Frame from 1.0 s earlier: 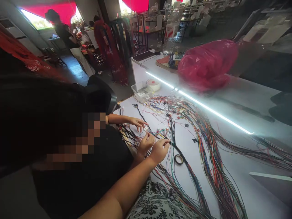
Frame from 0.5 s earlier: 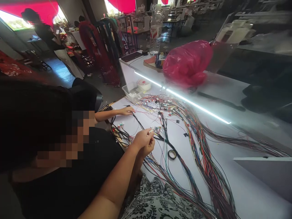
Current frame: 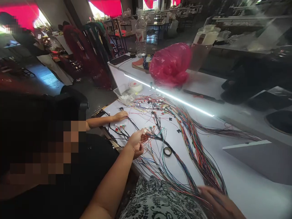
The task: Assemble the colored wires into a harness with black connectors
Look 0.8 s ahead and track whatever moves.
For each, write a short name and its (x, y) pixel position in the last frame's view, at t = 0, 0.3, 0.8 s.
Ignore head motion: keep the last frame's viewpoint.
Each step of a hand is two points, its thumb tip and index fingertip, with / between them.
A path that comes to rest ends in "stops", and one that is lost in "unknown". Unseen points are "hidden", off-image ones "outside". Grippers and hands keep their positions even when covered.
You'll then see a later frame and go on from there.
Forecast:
small white connector with colored wires: (145, 131) (147, 135) (148, 136)
blue-handled pick tool: hidden (156, 145) (163, 149)
left hand: (144, 129)/(147, 131) (148, 133)/(150, 134) (148, 136)/(149, 134)

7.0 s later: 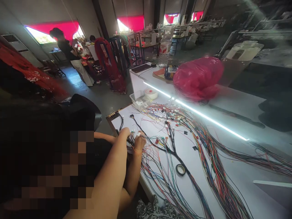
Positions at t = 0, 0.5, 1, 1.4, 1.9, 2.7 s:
blue-handled pick tool: hidden hidden hidden (163, 171) (163, 163) (165, 166)
small white connector with colored wires: hidden (133, 133) (139, 147) (152, 160) (155, 156) (158, 164)

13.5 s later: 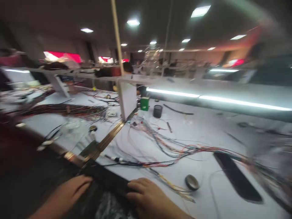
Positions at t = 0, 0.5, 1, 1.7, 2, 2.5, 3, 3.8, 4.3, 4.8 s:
white connector with dark wires: hidden (102, 155) (113, 141) (105, 146) (105, 145) (109, 148) hidden hidden hidden hidden
right hand: (134, 212)/(125, 201) (136, 206)/(127, 200) (133, 208)/(127, 195) (116, 152)/(113, 147) (109, 148)/(108, 152) (128, 161)/(126, 166) (145, 147)/(143, 146) (174, 143)/(170, 143) (168, 141)/(168, 144) (168, 142)/(168, 144)

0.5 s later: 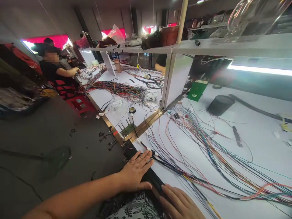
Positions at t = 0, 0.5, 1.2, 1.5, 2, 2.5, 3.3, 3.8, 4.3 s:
white connector with dark wires: (139, 141) (149, 128) (143, 133) (142, 133) (145, 136) hidden hidden hidden hidden
left hand: (150, 189)/(155, 161) (148, 133)/(152, 132) (141, 131)/(144, 132) (141, 132)/(143, 133) (145, 133)/(146, 135) (142, 135)/(144, 133) (165, 149)/(166, 143) (212, 155)/(210, 156) (220, 152)/(217, 154)
right hand: (168, 210)/(159, 198) (167, 214)/(160, 196) (157, 153)/(154, 145) (147, 139)/(145, 141) (166, 161)/(162, 163) (192, 153)/(188, 149) (250, 169)/(240, 163) (235, 159)/(233, 163) (239, 163)/(235, 165)

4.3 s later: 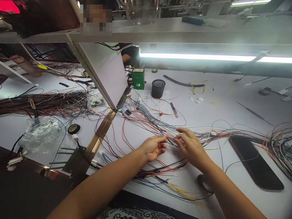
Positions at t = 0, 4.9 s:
bunch of thin colored wires: (155, 125) (152, 147)
left hand: (165, 137)/(164, 139) (94, 149)/(109, 146)
right hand: (177, 139)/(176, 141) (176, 167)/(172, 164)

